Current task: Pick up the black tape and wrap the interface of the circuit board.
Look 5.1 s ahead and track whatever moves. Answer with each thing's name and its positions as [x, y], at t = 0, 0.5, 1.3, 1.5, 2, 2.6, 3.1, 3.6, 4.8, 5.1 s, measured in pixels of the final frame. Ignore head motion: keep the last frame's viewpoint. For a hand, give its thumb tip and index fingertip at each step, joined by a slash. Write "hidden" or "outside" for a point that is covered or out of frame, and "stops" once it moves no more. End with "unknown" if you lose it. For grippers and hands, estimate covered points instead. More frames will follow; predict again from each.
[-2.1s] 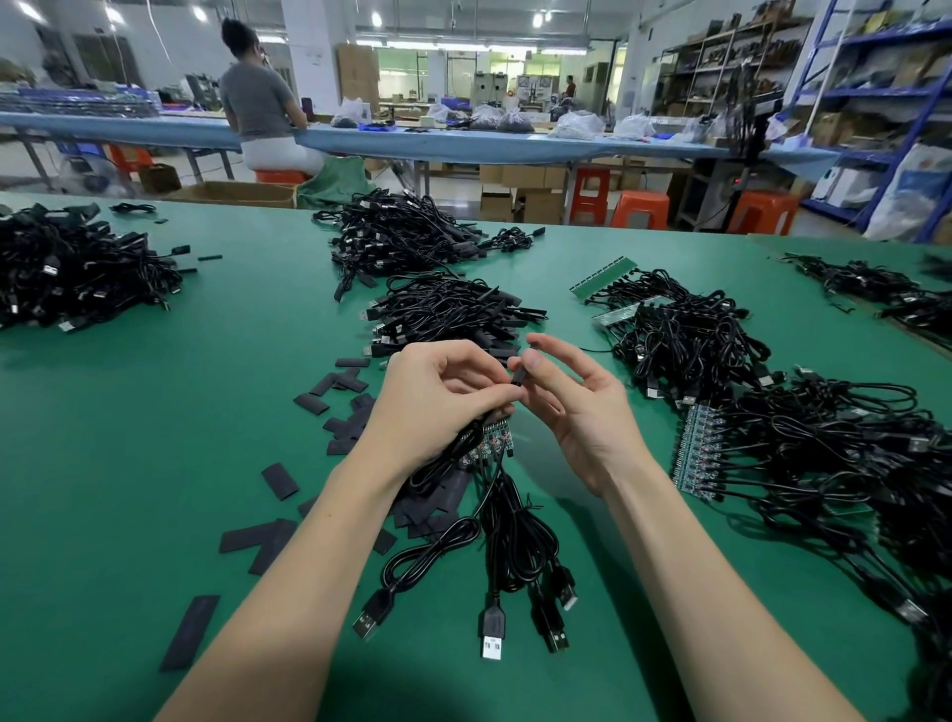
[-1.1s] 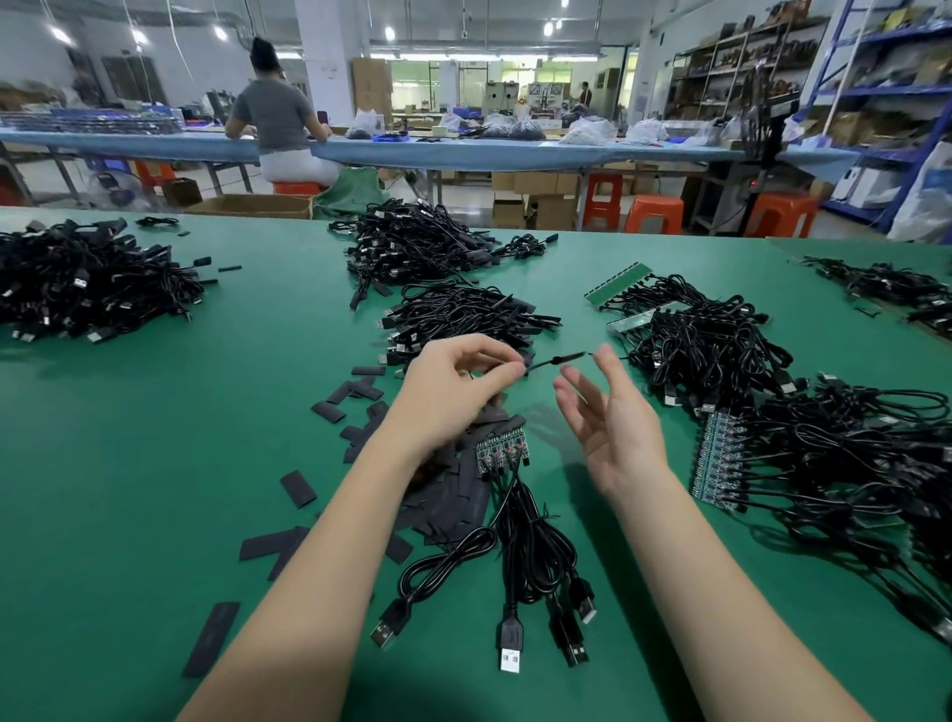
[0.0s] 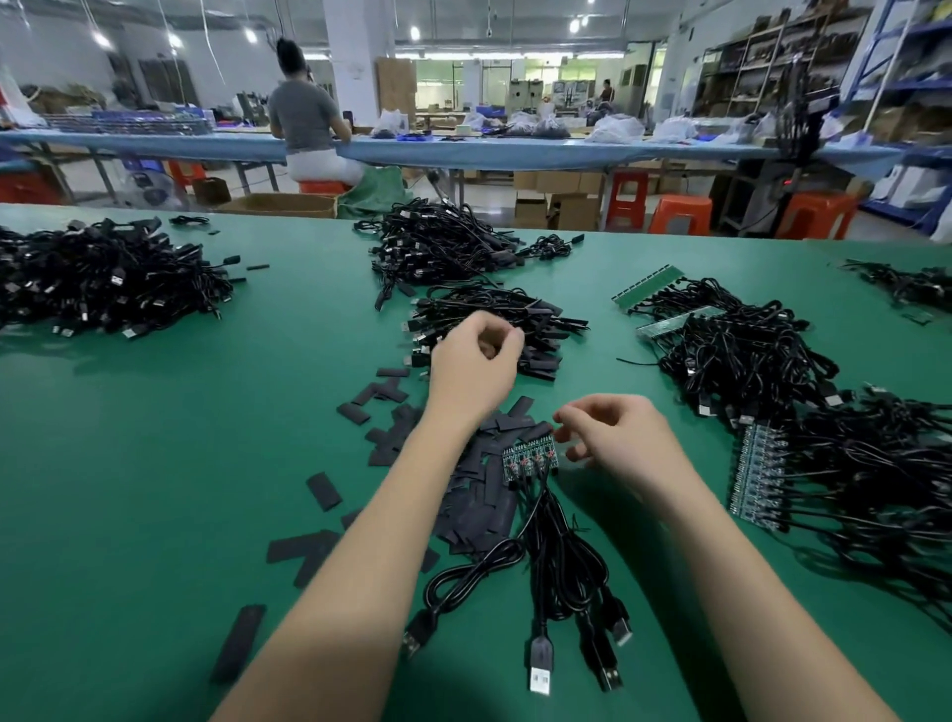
black USB cable with circuit board: [473, 573] [487, 566] [524, 529] [507, 526] [475, 527] [454, 527] [440, 524] [437, 517] [463, 496] [466, 497]
black tape sleeve: hidden hidden hidden hidden hidden [583, 385] [595, 364] [587, 371] [590, 382] [585, 387]
left hand: [515, 331]/[516, 339] [525, 349]/[514, 426] [544, 360]/[558, 388] [536, 377]/[536, 379] [535, 388]/[535, 384] [545, 406]/[545, 402] [543, 409]/[551, 408] [544, 418]/[549, 419] [561, 416]/[557, 406] [563, 413]/[557, 404]
right hand: [559, 409]/[555, 430] [538, 429]/[538, 431] [573, 366]/[570, 367] [563, 377]/[553, 377] [545, 461]/[539, 449] [573, 390]/[585, 379] [589, 365]/[586, 355] [578, 378]/[573, 365] [586, 383]/[582, 377] [578, 388]/[576, 380]

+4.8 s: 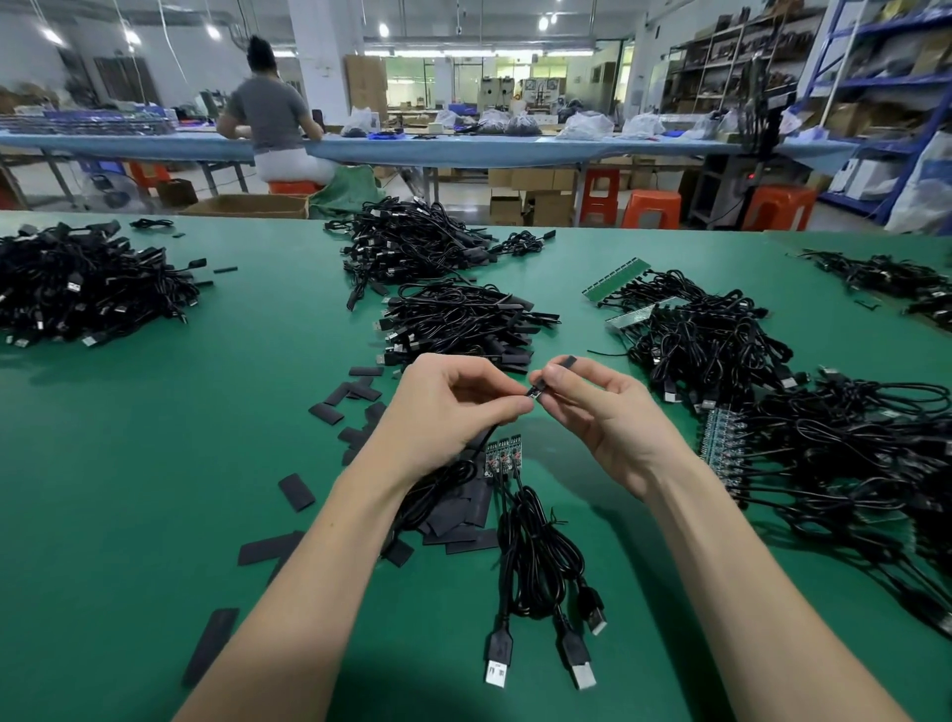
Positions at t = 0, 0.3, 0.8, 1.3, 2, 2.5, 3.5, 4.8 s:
black USB cable with circuit board: [434, 488] [437, 489] [444, 480] [449, 477] [456, 478] [459, 480] [460, 478] [462, 472]
right hand: [550, 373]/[547, 368] [543, 378]/[541, 371] [537, 382]/[533, 378] [545, 365]/[542, 345] [543, 363]/[541, 344] [544, 378]/[528, 376] [545, 371]/[537, 350] [533, 378]/[535, 347]

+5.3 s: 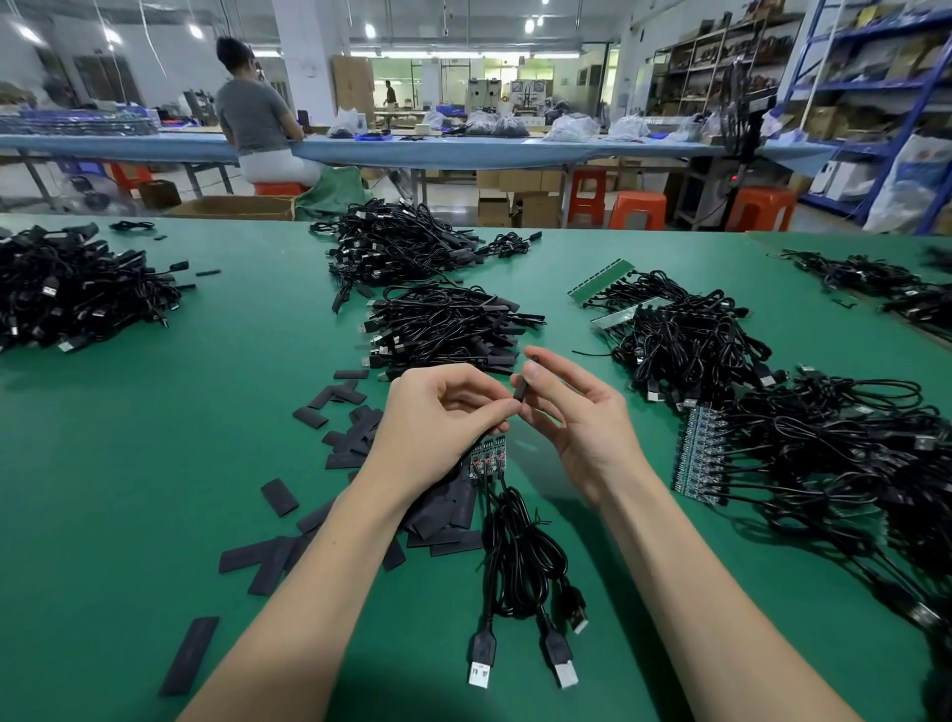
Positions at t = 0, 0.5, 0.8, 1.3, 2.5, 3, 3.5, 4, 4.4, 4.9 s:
black USB cable with circuit board: [446, 479] [449, 477] [448, 477] [448, 476] [492, 318] hidden hidden hidden hidden hidden
black USB cable with circuit board: [500, 564] [500, 564] [500, 564] [500, 564] [500, 564] [506, 543] [507, 535] [514, 515] [490, 518] [495, 526]
black USB cable with circuit board: [522, 569] [522, 569] [522, 569] [522, 569] [522, 569] [528, 545] [538, 539] [527, 529] [500, 536] [500, 536]
black USB cable with circuit board: [549, 557] [549, 557] [549, 557] [549, 557] [549, 557] [547, 538] [556, 542] [557, 527] stops
black tape sleeve: [522, 384] [525, 385] [522, 383] [519, 384] [524, 316] hidden hidden hidden hidden hidden
left hand: [518, 407]/[512, 402] [520, 408]/[512, 403] [518, 405]/[513, 400] [516, 404]/[509, 398] [500, 329]/[500, 314] [508, 378]/[499, 384] [524, 403]/[530, 395] [501, 371]/[519, 377] [460, 393]/[455, 385] [487, 400]/[485, 394]
right hand: [521, 371]/[520, 354] [528, 369]/[526, 358] [526, 369]/[523, 352] [523, 370]/[522, 354] [498, 438]/[509, 447] [507, 428]/[510, 415] [531, 406]/[527, 409] [508, 373]/[510, 369] [459, 505]/[484, 485] [502, 375]/[514, 373]

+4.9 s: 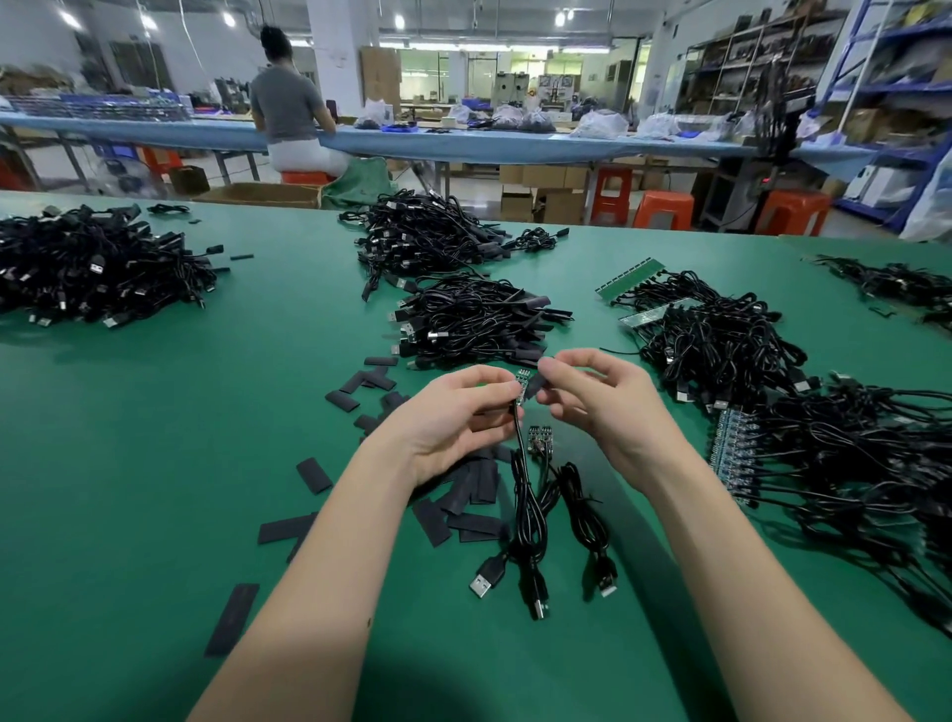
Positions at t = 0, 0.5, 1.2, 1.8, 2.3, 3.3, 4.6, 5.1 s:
black USB cable with circuit board: [528, 514] [531, 512] [522, 504] [502, 517] [486, 521] [478, 486] [469, 466] [481, 462]
black tape sleeve: [535, 383] [529, 362] [586, 344] [575, 351] [581, 371] [565, 380] [577, 380] [578, 376]
left hand: [520, 391]/[519, 385] [528, 387]/[528, 380] [531, 380]/[537, 376] [538, 389]/[546, 386] [540, 398]/[547, 397] [543, 409]/[537, 391] [548, 404]/[546, 395] [552, 398]/[552, 385]
right hand: [537, 366]/[549, 365] [533, 381]/[540, 369] [579, 356]/[579, 340] [573, 355]/[567, 342] [582, 380]/[575, 364] [577, 381]/[564, 360] [568, 381]/[562, 372] [573, 374]/[566, 368]

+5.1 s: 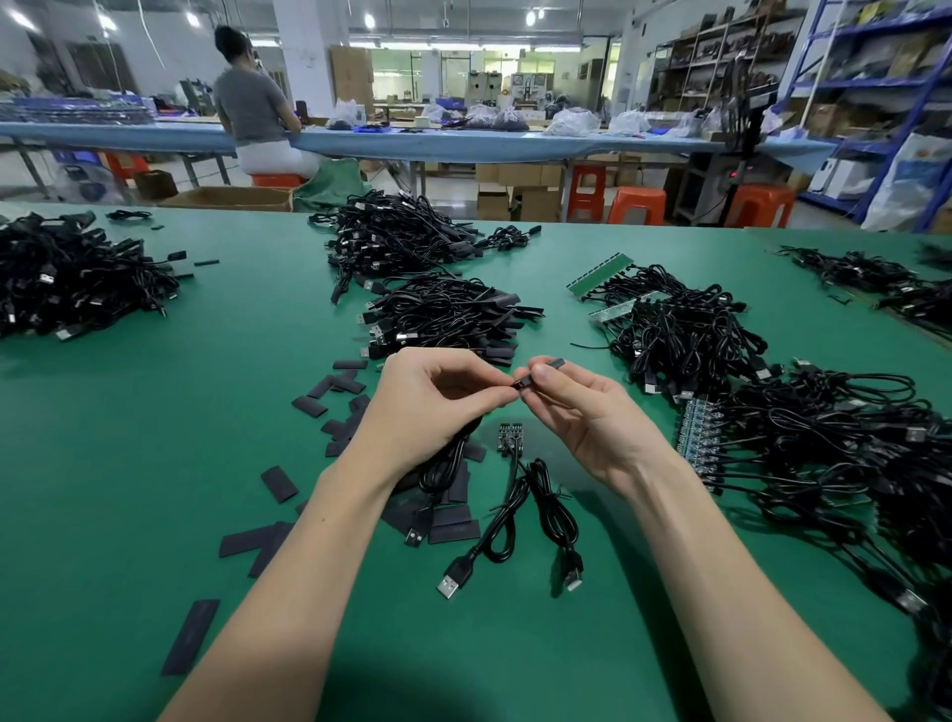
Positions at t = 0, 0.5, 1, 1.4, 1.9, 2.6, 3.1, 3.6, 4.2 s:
black tape sleeve: [540, 372] [534, 376] [530, 364] [531, 362] [524, 364] [524, 353] [538, 360] [540, 357] [535, 365]
right hand: [535, 370]/[528, 364] [524, 376]/[516, 369] [529, 362]/[521, 346] [540, 352]/[542, 327] [537, 349]/[537, 330] [527, 359]/[528, 336] [532, 372]/[522, 352] [529, 367]/[523, 347] [534, 363]/[526, 354]

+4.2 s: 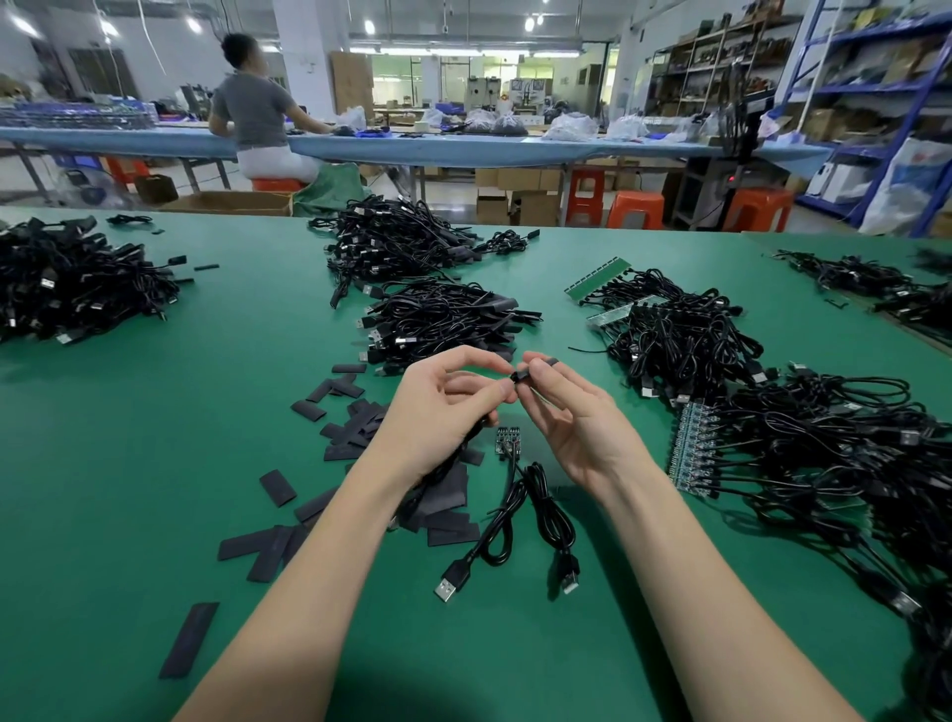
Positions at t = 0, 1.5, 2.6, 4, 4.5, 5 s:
black USB cable with circuit board: [439, 469] [459, 305] hidden hidden hidden hidden
black USB cable with circuit board: [498, 527] [498, 527] [503, 517] [443, 488] [416, 485] [430, 478]
black tape sleeve: hidden hidden hidden hidden [490, 400] [525, 355]
left hand: [509, 387]/[511, 373] [435, 296]/[462, 297] [516, 390]/[514, 390] [455, 374]/[457, 364] [470, 385]/[476, 383] [481, 379]/[489, 378]
right hand: [532, 368]/[524, 359] [528, 401]/[521, 397] [516, 406]/[528, 393] [475, 435]/[480, 429] [497, 389]/[504, 387] [524, 360]/[525, 351]

